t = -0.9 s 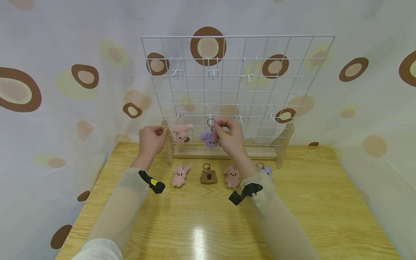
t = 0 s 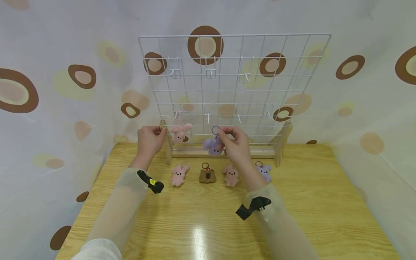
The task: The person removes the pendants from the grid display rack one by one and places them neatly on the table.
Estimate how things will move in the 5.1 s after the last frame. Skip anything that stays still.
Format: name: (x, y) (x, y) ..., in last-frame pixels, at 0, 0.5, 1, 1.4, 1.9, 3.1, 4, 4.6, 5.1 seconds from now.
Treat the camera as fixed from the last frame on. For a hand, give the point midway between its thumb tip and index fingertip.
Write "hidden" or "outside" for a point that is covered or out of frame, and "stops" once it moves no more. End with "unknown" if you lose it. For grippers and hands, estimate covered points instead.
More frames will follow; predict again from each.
purple plush bunny pendant: (214, 147) (222, 156) (229, 164) (233, 172) (236, 182) (238, 211) (235, 203) stops
right hand: (223, 132) (231, 142) (238, 150) (243, 159) (246, 172) (246, 195) (238, 183) (237, 180) (238, 172)

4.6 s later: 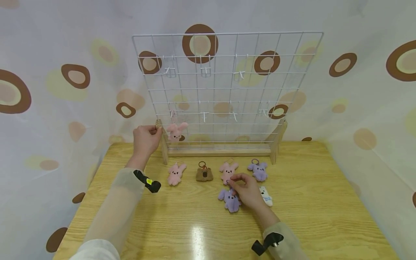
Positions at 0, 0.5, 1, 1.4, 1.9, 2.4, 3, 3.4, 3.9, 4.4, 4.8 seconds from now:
right hand: (233, 178) (234, 170) (226, 156) (217, 145) (213, 136) (210, 133) (190, 125) (182, 120) (178, 120) stops

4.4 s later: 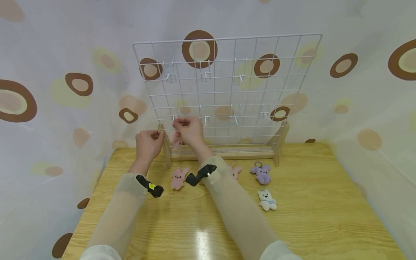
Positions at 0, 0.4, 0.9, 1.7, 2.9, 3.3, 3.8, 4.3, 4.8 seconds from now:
pink plush bunny pendant: (176, 139) (180, 138) (180, 139) (184, 146) (195, 168) (200, 176) (201, 187) (206, 194) (208, 213)
right hand: (180, 123) (181, 121) (180, 122) (185, 125) (194, 150) (199, 159) (203, 171) (207, 180) (208, 199)

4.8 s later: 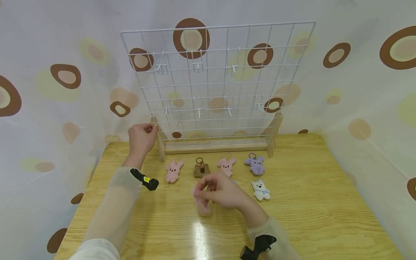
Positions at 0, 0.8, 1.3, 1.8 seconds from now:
right hand: (202, 191) (203, 179) (203, 176) (203, 174)

